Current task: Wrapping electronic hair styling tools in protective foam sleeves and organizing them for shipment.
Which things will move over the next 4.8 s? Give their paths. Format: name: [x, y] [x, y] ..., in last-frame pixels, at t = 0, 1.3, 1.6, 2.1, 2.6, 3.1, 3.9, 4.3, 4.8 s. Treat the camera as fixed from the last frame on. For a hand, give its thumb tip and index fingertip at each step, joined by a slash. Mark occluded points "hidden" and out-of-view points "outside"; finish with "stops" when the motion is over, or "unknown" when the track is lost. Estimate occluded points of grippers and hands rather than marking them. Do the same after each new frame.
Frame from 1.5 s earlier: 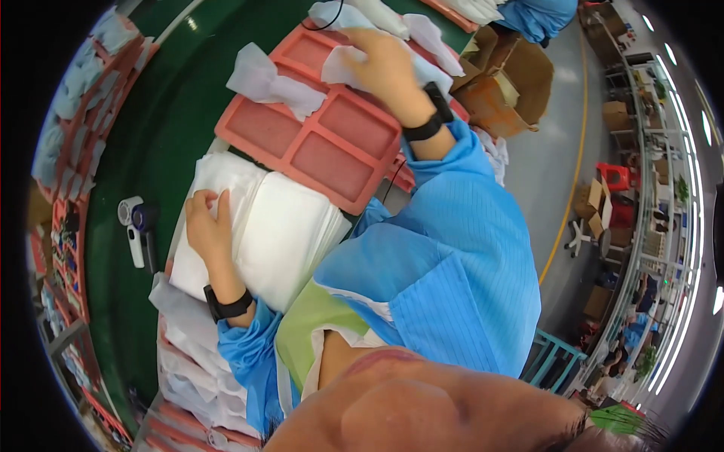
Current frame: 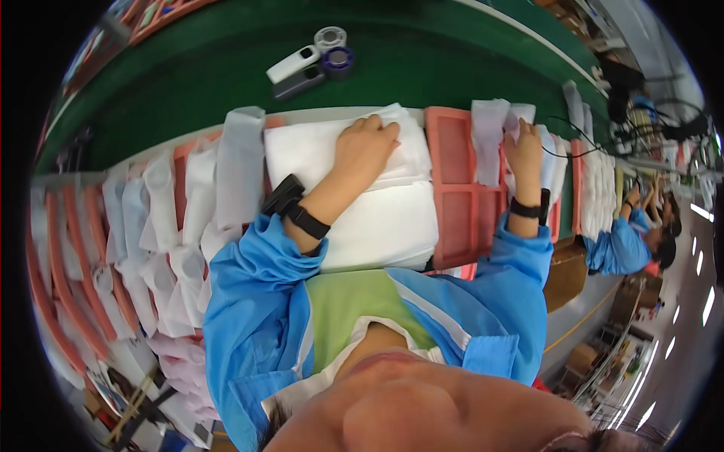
dark handheld device with purple ring: [315, 73] [354, 48] [469, 83] [478, 162] [460, 174] [498, 166] [478, 99] [416, 86] [412, 88]
white foam sleeve: [322, 150] [347, 118] [371, 123] [380, 123] [390, 118] [373, 122] [345, 85] [307, 80] [309, 99]
left hand: [392, 145]/[386, 137] [400, 118]/[399, 116] [408, 110]/[403, 107] [392, 113]/[385, 110] [370, 106]/[375, 109] [338, 89]/[340, 89] [343, 70]/[344, 73] [327, 66]/[330, 63] [310, 67]/[314, 54]
right hand: [502, 128]/[513, 114] [375, 47]/[382, 15] [482, 72]/[501, 40] [483, 124]/[507, 84] [447, 119]/[483, 85] [509, 117]/[554, 94] [470, 112]/[504, 73] [416, 102]/[450, 66] [408, 106]/[448, 65]

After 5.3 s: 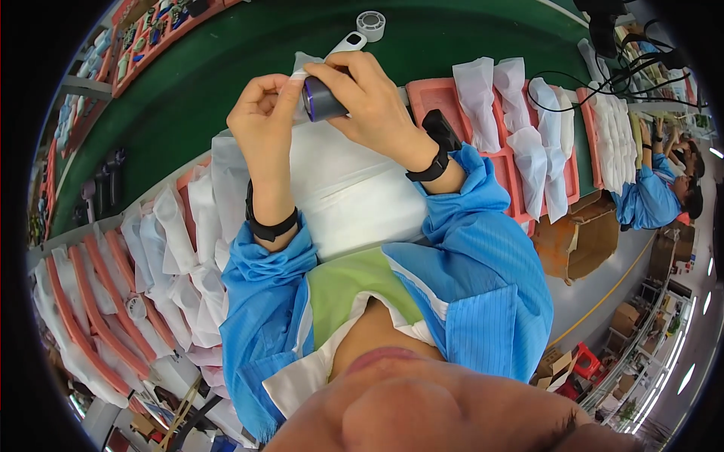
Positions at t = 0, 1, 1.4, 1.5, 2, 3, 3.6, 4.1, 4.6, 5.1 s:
dark handheld device with purple ring: [322, 97] [369, 111] [392, 83] [409, 91] [371, 105] [490, 44] [532, 49] stops
white foam sleeve: [302, 81] [389, 101] [413, 79] [435, 92] [386, 99] [489, 42] [533, 48] stops
white handheld device: [356, 37] [356, 37] [356, 37] [356, 37] [356, 37] [356, 37] [375, 45] [354, 51] [374, 51] [434, 55]
white foam sleeve: [334, 158] [334, 158] [334, 158] [334, 158] [334, 158] [334, 158] [334, 158] [334, 158] [377, 131] [370, 123]
left hand: [296, 79]/[290, 77] [269, 124]/[260, 85] [267, 88]/[249, 70] [277, 85]/[257, 67] [244, 81]/[239, 86] [368, 122]/[356, 109] [379, 123]/[366, 116] [381, 123]/[373, 117] [377, 119]/[372, 117] [363, 109]/[358, 108]
right hand: [326, 109]/[314, 71] [322, 137]/[319, 87] [334, 94]/[335, 73] [332, 97]/[332, 76] [313, 128]/[316, 93] [446, 21]/[454, 8] [397, 41]/[408, 20] [361, 58]/[374, 27] [392, 61]/[400, 28] [462, 63]/[464, 18]

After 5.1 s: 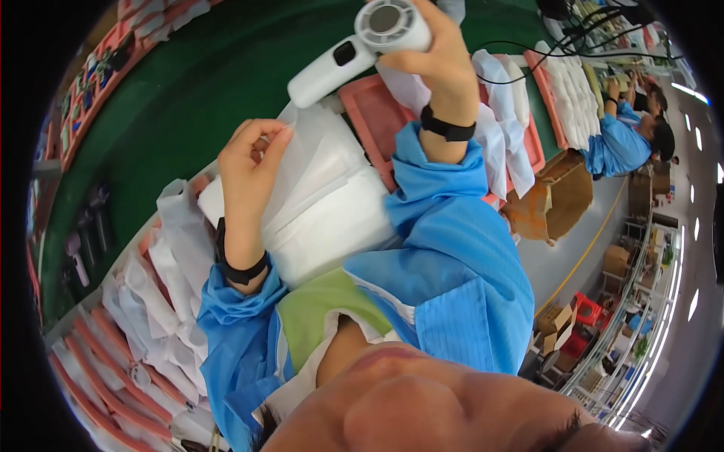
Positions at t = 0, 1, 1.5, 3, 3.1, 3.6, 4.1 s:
white handheld device: [356, 50] [286, 101] [254, 114] [215, 131] [216, 134] [217, 127] [225, 139]
white foam sleeve: [296, 147] [250, 119] [248, 130] [157, 148] [154, 149] [126, 173] [142, 165]
left hand: [288, 130]/[284, 130] [199, 133]/[207, 112] [202, 138]/[206, 117] [242, 121]/[228, 98] [245, 120]/[230, 98] [264, 137]/[230, 99] [270, 139]/[227, 106]
right hand: [383, 55]/[380, 1] [265, 127]/[234, 94] [255, 133]/[225, 97] [252, 142]/[237, 94] [253, 144]/[236, 96] [265, 144]/[235, 90] [250, 144]/[245, 110]

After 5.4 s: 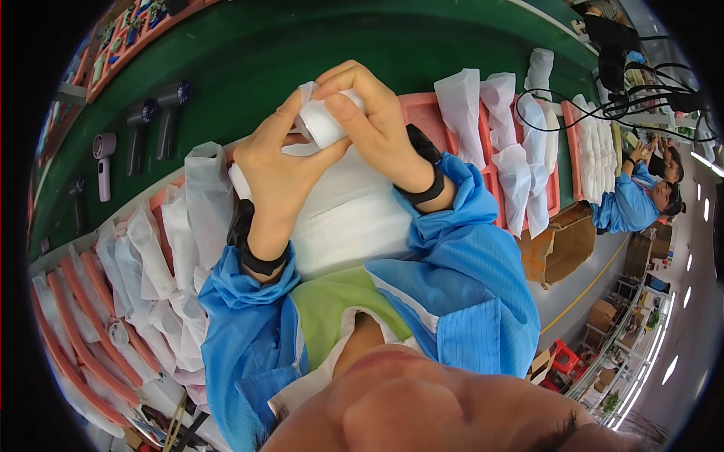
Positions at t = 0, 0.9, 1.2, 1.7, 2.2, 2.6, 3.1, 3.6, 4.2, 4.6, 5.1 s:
white handheld device: [328, 120] [328, 107] [328, 101] [279, 103] [322, 93] [336, 100] [206, 305] [256, 287] [265, 286] stops
white foam sleeve: [307, 107] [312, 80] [313, 76] [294, 96] [325, 85] [344, 83] [214, 295] [259, 286] [265, 287] stops
sleeved dark device: [208, 192] [208, 192] [208, 192] [208, 192] [208, 192] [208, 192] [208, 192] [208, 192] [218, 191] [240, 141] [367, 27]
dark handheld device with purple ring: [169, 115] [169, 115] [169, 115] [169, 115] [169, 115] [169, 115] [169, 115] [169, 115] [169, 115] [169, 115] [242, 68]
left hand: [337, 135]/[304, 88] [290, 111]/[280, 103] [320, 125]/[318, 113] [300, 122]/[272, 77] [318, 140]/[263, 108] [284, 177]/[246, 160] [169, 309]/[159, 253] [260, 282]/[223, 269] [217, 172]/[200, 139] [266, 134]/[226, 90] [249, 88]/[225, 78]
right hand: [321, 122]/[317, 94] [327, 132]/[317, 74] [325, 113]/[320, 66] [327, 137]/[332, 59] [339, 122]/[340, 87] [349, 149]/[354, 102] [332, 218]/[296, 175] [336, 163]/[310, 136] [336, 140]/[312, 117] [300, 164]/[280, 115] [368, 53]/[385, 24]

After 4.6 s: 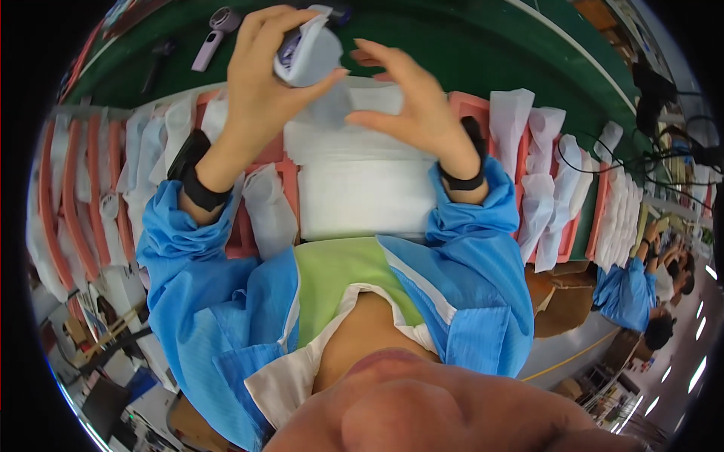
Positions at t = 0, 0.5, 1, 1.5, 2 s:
sleeved dark device: [313, 62] [449, 28] hidden hidden hidden
dark handheld device with purple ring: [337, 14] [326, 22] [418, 40] [481, 61] [498, 80]
left hand: [339, 64]/[325, 11] [325, 42]/[307, 25] [390, 54]/[388, 26] [402, 118]/[391, 107] [412, 122]/[400, 113]
right hand: [356, 103]/[357, 55] [442, 50]/[465, 30] [424, 45]/[443, 13] [492, 57]/[532, 29] [501, 87]/[532, 47]

